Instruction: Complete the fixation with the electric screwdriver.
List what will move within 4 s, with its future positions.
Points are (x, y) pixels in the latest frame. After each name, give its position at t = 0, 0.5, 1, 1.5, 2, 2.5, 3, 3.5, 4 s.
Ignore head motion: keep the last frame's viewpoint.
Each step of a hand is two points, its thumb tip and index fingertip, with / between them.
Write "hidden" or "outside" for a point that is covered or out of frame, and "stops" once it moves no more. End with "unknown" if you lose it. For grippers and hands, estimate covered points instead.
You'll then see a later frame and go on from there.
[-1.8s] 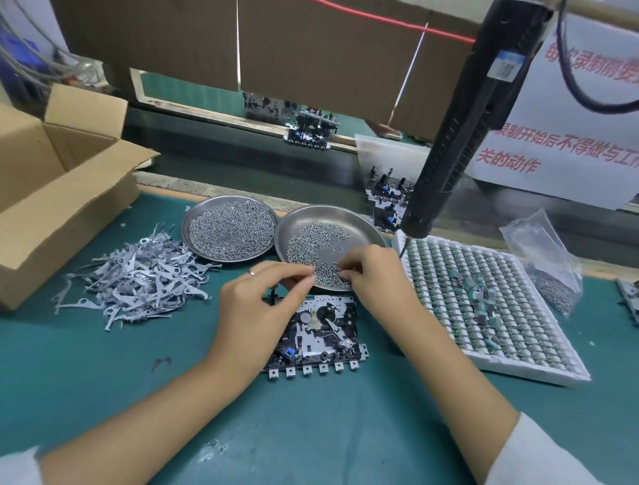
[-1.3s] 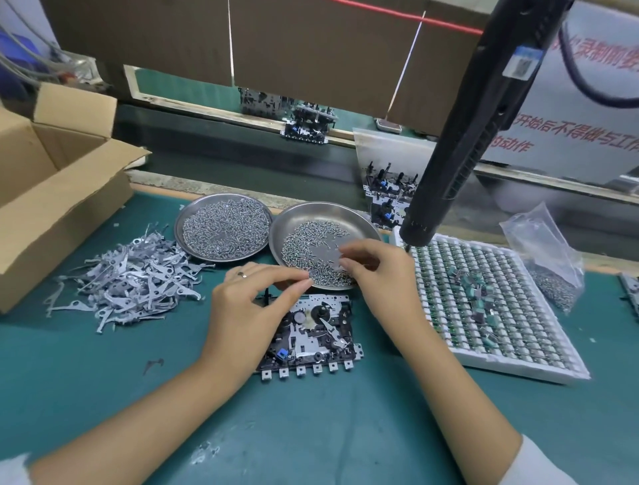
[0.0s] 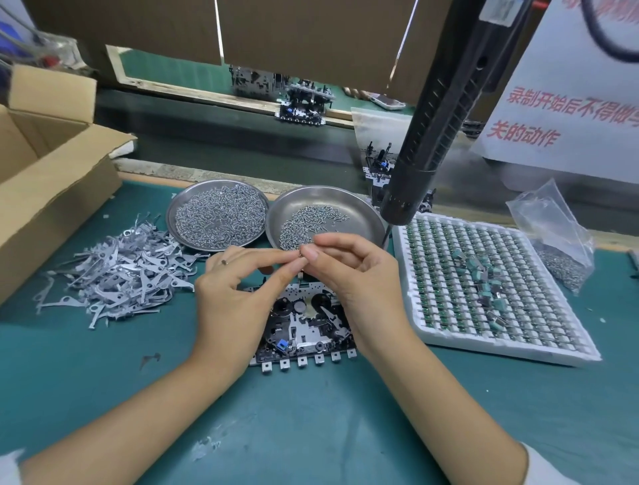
small green and silver component: hidden hidden hidden (478, 278) (342, 272) (330, 283) (330, 285) (330, 286) (331, 290)
left hand: (306, 263)/(300, 248) (286, 250)/(291, 235) (293, 255)/(294, 245) (306, 265)/(306, 250) (324, 280)/(325, 262) (328, 286)/(328, 268) (330, 288)/(330, 271) (330, 288)/(331, 272) (332, 289)/(335, 277)
right hand: (304, 253)/(311, 240) (358, 267)/(348, 264) (474, 297)/(473, 283) (470, 277)/(465, 273) (357, 267)/(341, 260) (342, 283)/(330, 274) (338, 284)/(330, 270) (336, 283)/(333, 271) (333, 290)/(329, 268)

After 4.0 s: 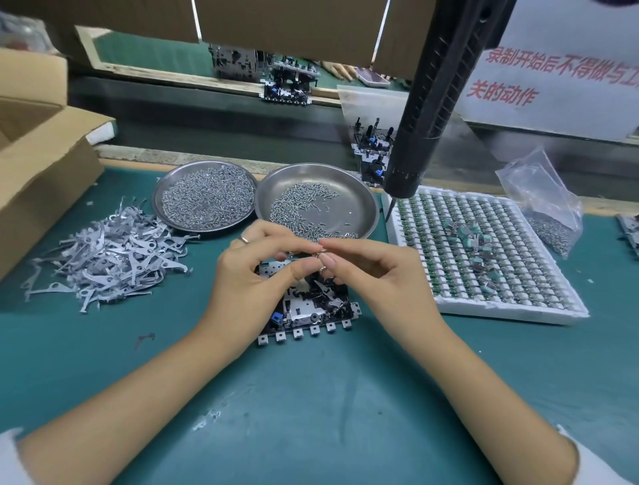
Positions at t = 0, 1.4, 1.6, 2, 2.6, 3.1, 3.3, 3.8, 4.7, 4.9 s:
black electric screwdriver: (447, 58) (447, 58) (447, 58) (447, 58) (456, 38) (416, 97) (414, 106) (388, 129) (388, 135) (424, 132)
small green and silver component: (323, 260) (301, 311) (301, 309) (301, 312) (306, 312) (305, 312) (305, 313) hidden hidden (306, 313)
left hand: (322, 258)/(325, 246) (272, 261)/(289, 266) (298, 305)/(305, 279) (306, 325)/(310, 287) (306, 325)/(314, 303) (308, 326)/(314, 303) (311, 331)/(315, 305) (306, 328)/(309, 305) (306, 327)/(306, 308) (307, 325)/(313, 303)
right hand: (324, 260)/(319, 239) (303, 315)/(298, 310) (307, 319)/(297, 312) (308, 317)/(299, 307) (394, 121)/(476, 66) (348, 122)/(377, 114) (328, 165)/(357, 164) (311, 178)/(342, 176) (312, 184)/(343, 180) (334, 173)/(367, 165)

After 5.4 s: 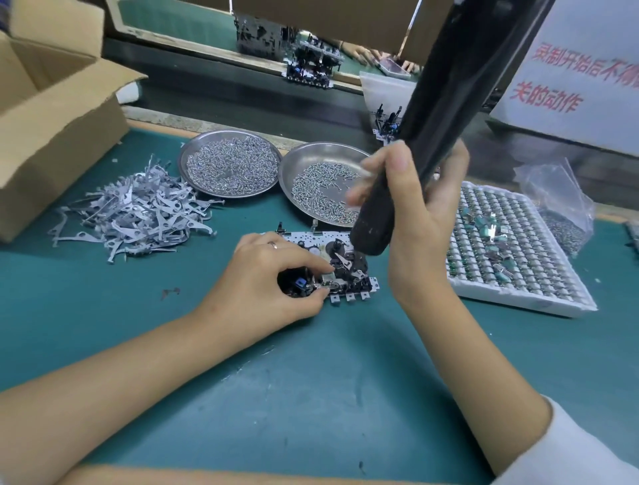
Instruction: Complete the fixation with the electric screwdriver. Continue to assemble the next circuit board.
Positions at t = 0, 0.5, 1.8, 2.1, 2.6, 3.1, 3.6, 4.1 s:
black electric screwdriver: (444, 100) (506, 12) stops
black and silver circuit board mechanism: (321, 268) (320, 271) outside outside outside hidden hidden hidden
black and silver circuit board mechanism: hidden (413, 159) (413, 159) (413, 159) (396, 124) (373, 78) (313, 265) (309, 273)
left hand: (326, 293)/(334, 270) (272, 205)/(291, 197) (318, 165)/(326, 156) unknown
right hand: (392, 143)/(420, 131) (283, 307)/(280, 283) (348, 244)/(343, 211) (349, 235)/(360, 182) (357, 225)/(378, 167) (358, 224)/(376, 170) (375, 226)/(390, 185) (299, 310)/(309, 252)

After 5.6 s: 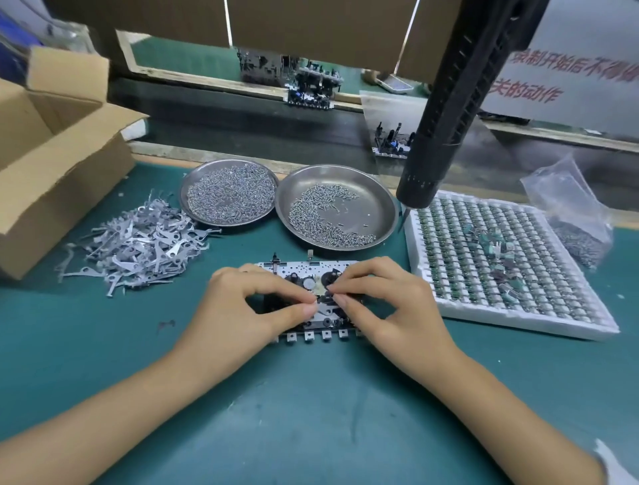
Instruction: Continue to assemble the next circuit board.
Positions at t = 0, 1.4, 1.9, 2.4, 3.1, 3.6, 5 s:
left hand: (321, 312)/(321, 298) (312, 309)/(321, 290) (312, 311)/(318, 291) (316, 314)/(319, 285) (240, 206)/(238, 205) (219, 180)/(212, 199) (307, 240)/(311, 226)
right hand: (338, 295)/(327, 287) (326, 318)/(323, 311) (329, 315)/(329, 314) (335, 298)/(333, 306) (332, 296)/(325, 304) (331, 293)/(325, 301) (339, 225)/(336, 229)

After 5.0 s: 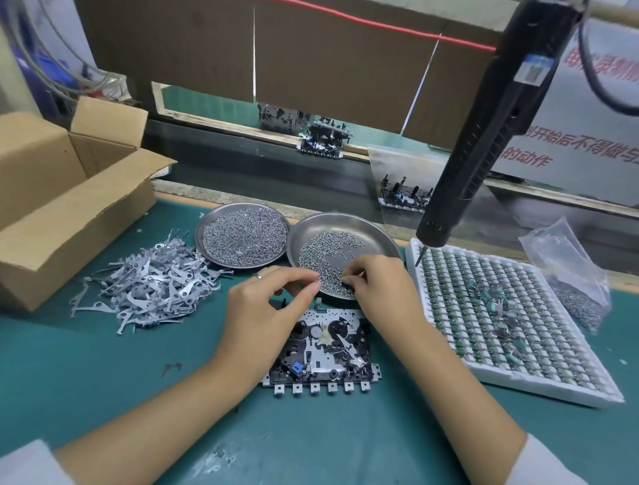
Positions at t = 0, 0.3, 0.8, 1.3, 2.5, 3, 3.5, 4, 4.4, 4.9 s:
small green and silver component: hidden hidden hidden hidden (492, 295) (467, 290) (358, 307) (353, 306) (354, 308) (351, 311)
left hand: (317, 289)/(322, 277) (319, 289)/(323, 275) (338, 296)/(331, 265) (338, 297)/(329, 270) (330, 292)/(331, 277) (331, 292)/(330, 278) (347, 310)/(349, 291) (349, 316)/(354, 297) (349, 316)/(354, 298) (356, 318)/(356, 292)
right hand: (346, 273)/(343, 276) (345, 269)/(338, 263) (336, 288)/(336, 276) (334, 290)/(335, 277) (478, 295)/(468, 281) (459, 292)/(455, 277) (360, 313)/(357, 298) (360, 319)/(354, 295) (358, 318)/(355, 297) (352, 316)/(344, 299)

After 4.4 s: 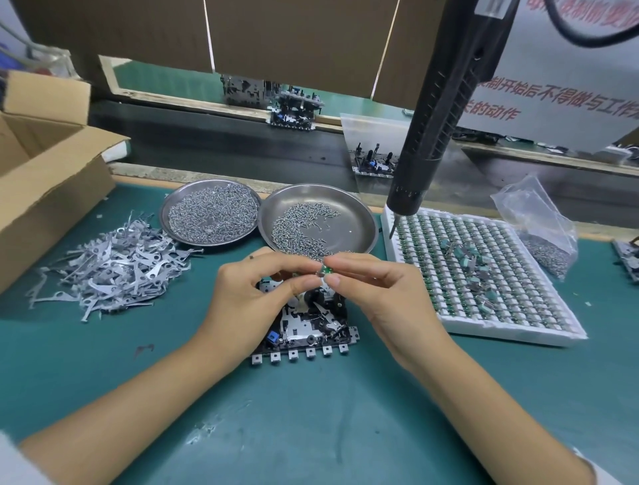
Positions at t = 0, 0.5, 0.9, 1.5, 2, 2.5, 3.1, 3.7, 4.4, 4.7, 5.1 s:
black electric screwdriver: (449, 78) (449, 78) (449, 78) (449, 78) (449, 78) (449, 78) (449, 78) (449, 78) (417, 95) (407, 145) (384, 159)
small green and silver component: (324, 271) (323, 276) (321, 281) (299, 327) (294, 330) (294, 333) (297, 336) (303, 336) (302, 332) (301, 332) hidden
left hand: (320, 280)/(324, 261) (327, 281)/(325, 255) (323, 284)/(317, 233) (271, 284)/(280, 266) (270, 280)/(288, 283) (276, 289)/(294, 292) (298, 347)/(310, 293) (301, 349)/(308, 323) (304, 347)/(311, 325) (299, 349)/(308, 330) (299, 345)/(303, 325)
right hand: (329, 281)/(325, 261) (324, 281)/(316, 264) (319, 289)/(319, 275) (305, 327)/(297, 320) (301, 335)/(295, 331) (300, 336)/(294, 332) (307, 339)/(294, 330) (348, 274)/(337, 257) (359, 126)/(398, 93) (323, 199)/(351, 180) (307, 202)/(340, 192)

